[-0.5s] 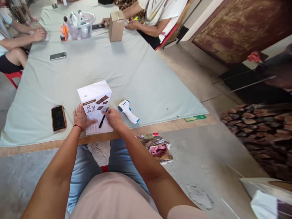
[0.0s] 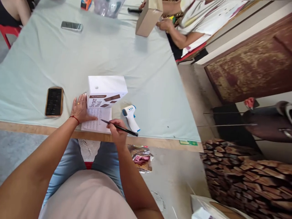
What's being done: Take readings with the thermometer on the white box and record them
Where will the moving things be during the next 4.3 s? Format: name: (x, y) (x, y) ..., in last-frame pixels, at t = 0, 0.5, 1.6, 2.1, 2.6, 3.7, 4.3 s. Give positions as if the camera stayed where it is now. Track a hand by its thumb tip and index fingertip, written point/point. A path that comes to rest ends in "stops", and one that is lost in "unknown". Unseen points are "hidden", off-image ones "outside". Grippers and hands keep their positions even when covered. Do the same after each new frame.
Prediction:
white and blue infrared thermometer: (130, 117) (130, 117) (130, 117) (130, 117) (130, 117) (129, 110) (108, 104)
black pen: (120, 128) (112, 132) (112, 132) (112, 131) (112, 132) (124, 121) (124, 121)
white Super Meal box: (106, 92) (106, 92) (106, 92) (106, 92) (106, 92) (97, 84) (96, 84)
right hand: (111, 123)/(110, 122) (104, 127)/(105, 129) (104, 127)/(104, 129) (105, 128)/(105, 129) (105, 128)/(105, 130) (123, 114)/(129, 108) (102, 110)/(101, 113)

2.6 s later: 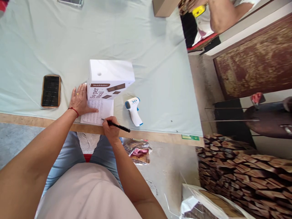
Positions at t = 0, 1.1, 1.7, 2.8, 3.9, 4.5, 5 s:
white and blue infrared thermometer: (134, 109) (132, 102) (110, 94) (108, 95) (134, 109) stops
black pen: (116, 125) (135, 111) (135, 111) (135, 111) (103, 112) (117, 132) (113, 130)
white Super Meal box: (110, 80) (98, 69) (97, 70) (96, 71) (101, 80) (104, 79) (104, 79)
right hand: (106, 120)/(106, 122) (125, 106)/(132, 99) (103, 101)/(101, 104) (101, 101)/(99, 104) (106, 106)/(101, 105) (104, 120)/(103, 117) (101, 121)/(101, 123)

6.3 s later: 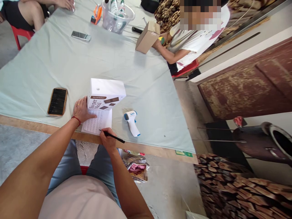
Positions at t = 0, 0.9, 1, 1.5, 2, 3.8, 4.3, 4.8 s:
white and blue infrared thermometer: (132, 122) (132, 122) (132, 122) (132, 122) (132, 122) (104, 110) stops
black pen: (113, 136) (113, 136) (113, 136) (113, 136) (116, 140) (115, 120) stops
white Super Meal box: (106, 94) (106, 94) (106, 94) (106, 94) (106, 94) (97, 92) stops
left hand: (95, 117)/(88, 97) (95, 116)/(88, 97) (96, 116)/(88, 97) (96, 116)/(88, 97) (94, 110)/(88, 97) (85, 104)/(85, 100) stops
right hand: (102, 131)/(102, 132) (103, 131)/(102, 132) (103, 131)/(102, 132) (103, 131)/(103, 133) (108, 130)/(107, 129) (99, 113)/(98, 116) stops

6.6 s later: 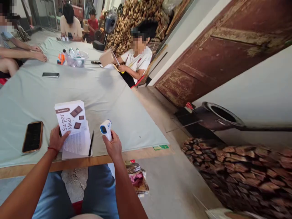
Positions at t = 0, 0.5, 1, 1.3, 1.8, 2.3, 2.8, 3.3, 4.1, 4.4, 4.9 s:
white and blue infrared thermometer: (107, 131) (110, 135) (111, 138) stops
black pen: (91, 144) (91, 144) (91, 149) (93, 157) (84, 170) (87, 163) (87, 163) (87, 162) (89, 162) stops
white Super Meal box: (71, 117) (71, 121) (72, 125) stops
right hand: (104, 135)/(108, 131) (99, 137)/(101, 134) (97, 143)/(93, 139) (95, 148)/(96, 145) (86, 154)/(86, 153) (86, 156)/(88, 158) (86, 156)/(87, 159) (86, 157)/(87, 159) (87, 156)/(88, 159) stops

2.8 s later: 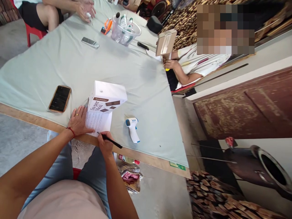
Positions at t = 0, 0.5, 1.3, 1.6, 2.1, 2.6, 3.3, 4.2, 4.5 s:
white and blue infrared thermometer: (133, 128) (133, 128) (133, 128) (133, 128) (133, 128) (133, 128) (133, 128) (133, 128) (133, 121)
black pen: (110, 140) (110, 140) (111, 140) (111, 141) (113, 141) (112, 141) (113, 140) (115, 120) (117, 120)
white Super Meal box: (108, 97) (108, 97) (108, 97) (108, 97) (108, 97) (108, 97) (108, 97) (102, 93) (102, 93)
left hand: (93, 130)/(87, 108) (93, 130)/(86, 108) (93, 130)/(87, 107) (93, 130)/(87, 108) (93, 129)/(86, 108) (93, 129)/(87, 108) (98, 114)/(96, 115) (89, 110)/(81, 97) (92, 104)/(90, 91)
right hand: (101, 134)/(100, 136) (100, 134)/(101, 137) (101, 134)/(101, 137) (102, 134)/(102, 137) (103, 135)/(102, 137) (103, 134)/(103, 137) (105, 129)/(103, 127) (118, 118)/(120, 111) (128, 123)/(134, 121)

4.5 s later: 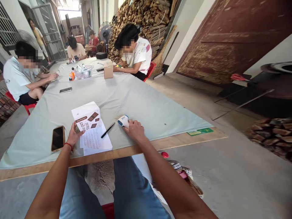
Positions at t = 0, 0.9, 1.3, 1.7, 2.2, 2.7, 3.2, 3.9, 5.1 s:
white and blue infrared thermometer: (125, 123) (90, 114) (90, 115) (90, 115) (90, 116) (115, 128) (127, 128) (131, 132) (131, 132)
black pen: (108, 130) (108, 130) (108, 130) (108, 130) (108, 130) (108, 130) (108, 130) (105, 135) (109, 150)
left hand: (85, 130)/(79, 121) (81, 124)/(82, 124) (81, 126)/(83, 125) (81, 126)/(83, 124) (83, 126)/(82, 124) (84, 126)/(83, 124) (84, 128)/(82, 123) (94, 138)/(81, 127) unknown
right hand: (125, 127)/(129, 123) (89, 120)/(91, 123) (90, 120)/(91, 123) (90, 121)/(91, 123) (90, 121)/(91, 124) (116, 134)/(117, 135) (129, 133)/(132, 129) (115, 134)/(113, 133) (105, 150)/(107, 153)

